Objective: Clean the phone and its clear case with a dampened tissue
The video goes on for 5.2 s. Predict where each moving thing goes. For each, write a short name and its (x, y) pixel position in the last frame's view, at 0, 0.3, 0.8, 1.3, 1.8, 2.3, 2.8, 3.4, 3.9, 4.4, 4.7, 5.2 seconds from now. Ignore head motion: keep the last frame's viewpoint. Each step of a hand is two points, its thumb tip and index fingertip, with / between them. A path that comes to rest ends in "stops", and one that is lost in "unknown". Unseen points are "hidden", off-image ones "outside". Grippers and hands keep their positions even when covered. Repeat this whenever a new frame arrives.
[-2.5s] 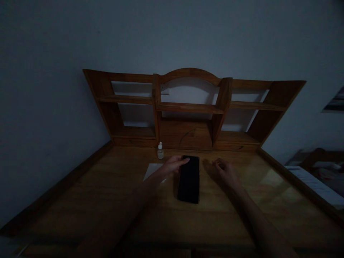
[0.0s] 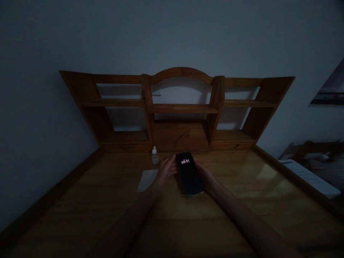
black smartphone: (189, 174) (190, 175) (187, 177) (185, 177) (189, 175) (189, 176) (185, 185) (184, 187) (189, 179) (189, 180) (192, 175) (190, 175)
clear phone case: (189, 174) (190, 175) (187, 177) (185, 177) (189, 175) (189, 176) (185, 185) (184, 187) (189, 179) (189, 180) (192, 175) (190, 175)
left hand: (176, 156)/(179, 159) (176, 156)/(180, 159) (173, 156)/(177, 161) (175, 160)/(179, 162) (174, 154)/(181, 159) (175, 154)/(179, 159) (178, 158)/(177, 168) (179, 159)/(178, 167) (176, 156)/(180, 161) stops
right hand: (195, 160)/(186, 163) (188, 168)/(186, 169) (186, 170)/(185, 170) (186, 171)/(184, 171) (189, 168)/(186, 167) (189, 168)/(186, 169) (183, 179)/(181, 179) (183, 181)/(181, 181) (189, 171)/(185, 171) (188, 173)/(185, 173) (191, 167)/(188, 168) (190, 168)/(187, 168)

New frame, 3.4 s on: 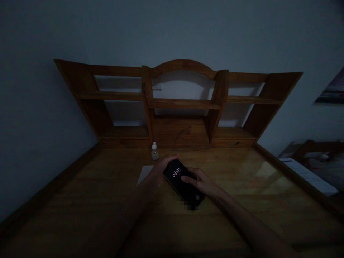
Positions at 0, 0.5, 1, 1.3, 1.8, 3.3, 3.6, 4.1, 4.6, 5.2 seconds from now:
black smartphone: (184, 183) (189, 175) (189, 176) (192, 172) (190, 171) (189, 185) stops
clear phone case: (184, 183) (189, 175) (189, 176) (192, 172) (190, 171) (189, 185) stops
left hand: (179, 155)/(178, 163) (177, 152)/(180, 157) (175, 155)/(179, 158) (174, 149)/(180, 154) (176, 153)/(179, 156) (184, 158)/(187, 164) (185, 159)/(186, 164) (187, 159)/(186, 165) unknown
right hand: (183, 177)/(181, 177) (189, 168)/(185, 167) (189, 170)/(185, 169) (191, 164)/(188, 164) (190, 164)/(187, 164) (192, 163)/(190, 155) (190, 165)/(187, 159) stops

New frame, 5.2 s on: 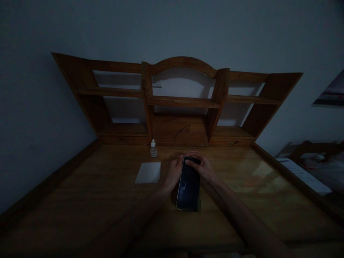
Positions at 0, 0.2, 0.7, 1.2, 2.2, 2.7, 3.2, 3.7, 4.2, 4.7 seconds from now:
black smartphone: (189, 183) (188, 182) (190, 181) (202, 173) (207, 180) (205, 181) stops
clear phone case: (188, 183) (187, 182) (185, 183) (184, 180) (182, 180) stops
white folded tissue: (148, 173) (148, 173) (148, 173) (148, 173) (148, 173) (148, 173) (148, 173) (145, 174) (142, 166) (149, 165)
left hand: (184, 154)/(190, 163) (184, 155)/(189, 163) (185, 160)/(187, 166) (179, 155)/(184, 162) (174, 163)/(176, 152) (174, 163)/(177, 152) (170, 159)/(169, 162) (149, 166)/(146, 162) (152, 159)/(155, 158) (156, 158)/(161, 158)
right hand: (187, 161)/(186, 157) (186, 161)/(186, 156) (187, 160)/(187, 156) (200, 149)/(199, 149) (197, 158)/(202, 161) (200, 159)/(208, 154) (206, 163)/(202, 156) (208, 158)/(207, 156) (175, 133)/(175, 135) (150, 141)/(154, 139)

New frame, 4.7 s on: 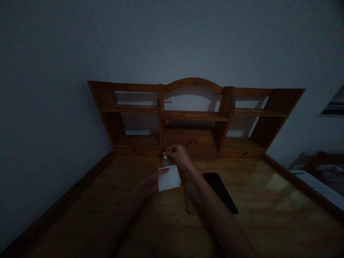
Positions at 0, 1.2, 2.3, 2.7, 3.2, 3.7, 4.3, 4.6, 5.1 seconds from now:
white dropper cap with pipette: (165, 156) (174, 143) (173, 153) (174, 146) (168, 147) (166, 149) (165, 156) stops
left hand: (169, 170)/(173, 170) (162, 165)/(169, 163) (163, 165)/(170, 163) (163, 166)/(171, 164) (164, 167)/(171, 167) (165, 167)/(172, 167) (164, 167)/(171, 167) (165, 167)/(171, 167) (167, 166)/(175, 167)
right hand: (164, 153)/(167, 151) (174, 138)/(176, 140) (171, 149)/(176, 151) (174, 142)/(177, 143) (169, 143)/(170, 144) (167, 146)/(167, 146) (165, 153)/(164, 152) (165, 154)/(164, 149) (178, 139)/(179, 142)

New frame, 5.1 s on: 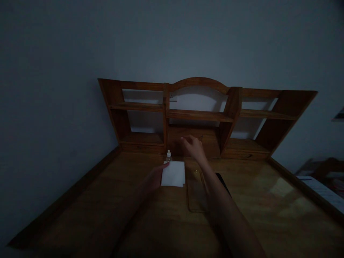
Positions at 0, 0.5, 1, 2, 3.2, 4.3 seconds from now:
clear phone case: (197, 191) (197, 191) (197, 192) (198, 181) (191, 168) (185, 164)
white folded tissue: (173, 174) (196, 166) (210, 167) (197, 163) (188, 175) (184, 177)
left hand: (170, 163)/(177, 165) (196, 157)/(198, 161) (190, 177)/(187, 176) (193, 167)/(196, 164) (183, 158)/(188, 153) (179, 153)/(181, 149)
right hand: (181, 138)/(182, 141) (200, 160)/(197, 163) (214, 160)/(212, 161) (201, 177)/(196, 162) (192, 189)/(183, 175) (191, 192)/(181, 180)

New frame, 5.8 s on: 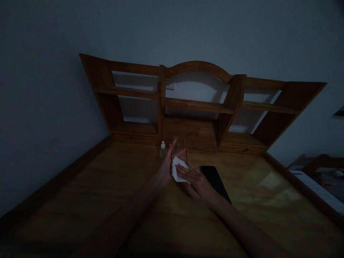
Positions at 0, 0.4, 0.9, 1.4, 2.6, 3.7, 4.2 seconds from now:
clear phone case: (179, 156) (178, 156) (180, 157) (184, 161) (186, 165) (190, 173) (190, 171)
white folded tissue: (180, 170) (183, 170) (185, 167) (192, 155) (183, 165) (194, 156) (194, 154)
left hand: (173, 145)/(176, 141) (173, 145)/(176, 140) (175, 146)/(180, 142) (181, 149)/(186, 145) (181, 152)/(188, 149) (187, 157)/(199, 163) (186, 156)/(198, 160)
right hand: (186, 184)/(174, 173) (190, 180)/(181, 174) (190, 176)/(185, 169) (196, 169)/(191, 156) (187, 180)/(180, 167) (197, 167)/(192, 153) (198, 166)/(195, 154)

